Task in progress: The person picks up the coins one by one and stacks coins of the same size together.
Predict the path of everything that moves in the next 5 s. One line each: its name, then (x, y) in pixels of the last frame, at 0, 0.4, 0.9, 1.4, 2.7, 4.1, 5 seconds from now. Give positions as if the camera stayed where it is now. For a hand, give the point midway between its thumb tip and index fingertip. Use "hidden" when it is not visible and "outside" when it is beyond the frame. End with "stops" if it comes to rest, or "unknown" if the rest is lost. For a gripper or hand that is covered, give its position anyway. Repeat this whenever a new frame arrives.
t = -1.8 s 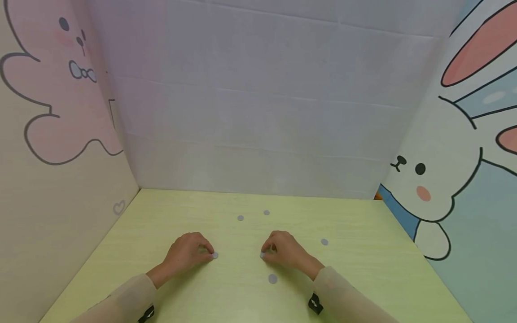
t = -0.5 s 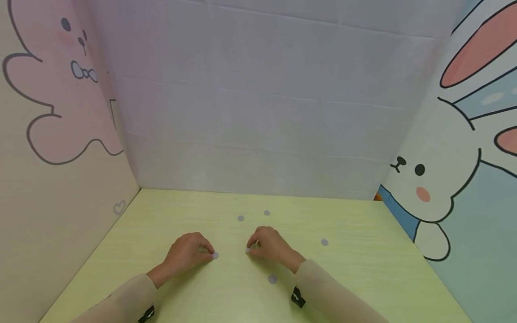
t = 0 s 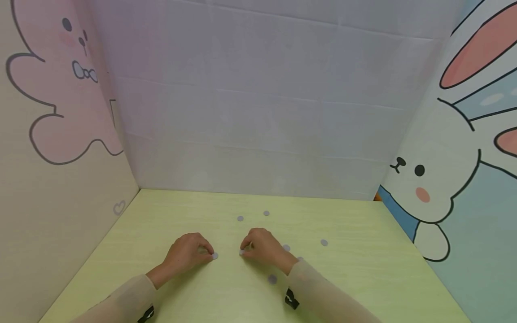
small silver coin: (242, 252) (232, 255) (217, 255) stops
right hand: (240, 252) (231, 254) (217, 254) (215, 255) (216, 255) (218, 254) (259, 249)

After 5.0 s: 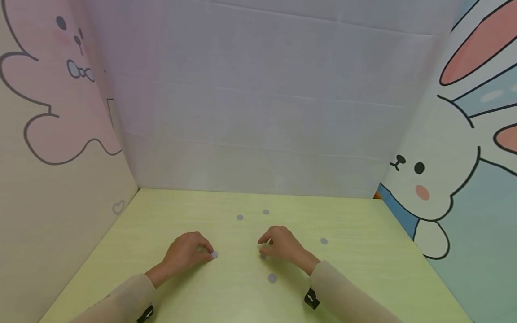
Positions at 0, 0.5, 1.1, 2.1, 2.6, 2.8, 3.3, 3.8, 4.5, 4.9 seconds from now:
small silver coin: (263, 256) (264, 255) (263, 256) (263, 259) (262, 256) (262, 257) (253, 255) (240, 253) (221, 253) (214, 254)
right hand: (258, 248) (264, 254) (261, 255) (261, 259) (261, 257) (261, 256) (252, 254) (239, 252) (221, 251) (213, 252)

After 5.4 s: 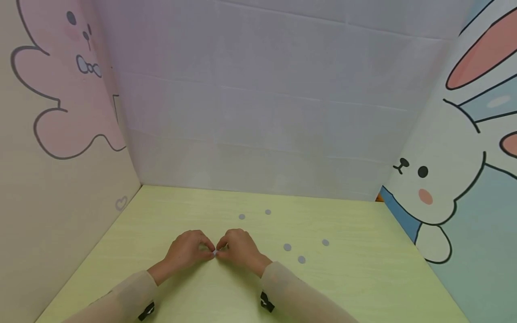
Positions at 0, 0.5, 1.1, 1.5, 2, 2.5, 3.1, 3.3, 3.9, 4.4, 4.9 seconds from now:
small silver coin: (242, 217) (242, 217) (242, 217) (242, 217) (242, 217) (242, 217) (242, 216) (242, 217) (244, 223) (245, 234) (246, 247)
right hand: (215, 251) (219, 250) (217, 252) (217, 252) (229, 247) (242, 221) (241, 216) (240, 216) (241, 223) (243, 234) (244, 247)

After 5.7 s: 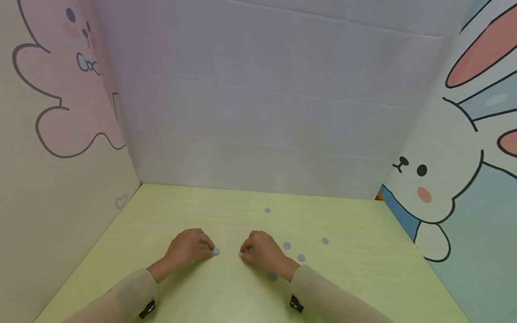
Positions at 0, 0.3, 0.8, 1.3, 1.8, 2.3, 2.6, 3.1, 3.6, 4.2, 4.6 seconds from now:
left hand: (212, 253) (213, 253) (216, 249) (231, 252) (238, 254) stops
right hand: (239, 254) (239, 254) (239, 252) (241, 252) (242, 252) (242, 252) (246, 250) (263, 223) (269, 209) (266, 211) (265, 214)

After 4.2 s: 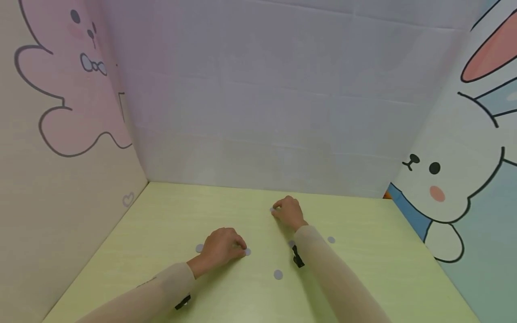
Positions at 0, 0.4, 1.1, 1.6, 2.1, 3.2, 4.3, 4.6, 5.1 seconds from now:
small silver coin: (273, 210) (272, 212) (272, 215) (269, 227) (261, 241) (248, 248) stops
right hand: (271, 210) (270, 212) (271, 216) (268, 227) (262, 241) (247, 248) (248, 249) (247, 249) (254, 246)

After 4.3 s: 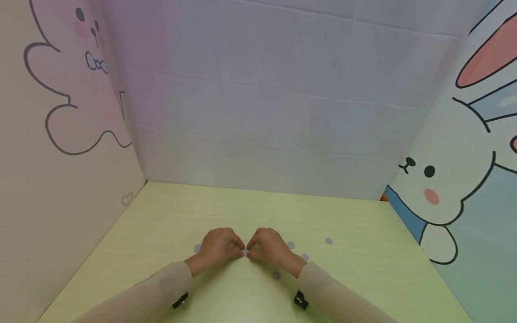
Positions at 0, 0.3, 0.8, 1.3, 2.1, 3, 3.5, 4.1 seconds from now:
silver coin: (291, 245) (291, 245) hidden hidden (291, 244) (284, 248) (278, 248) (274, 251)
right hand: (247, 252) (246, 251) (253, 248) (279, 233) (292, 245) (284, 247) (279, 249) (275, 251)

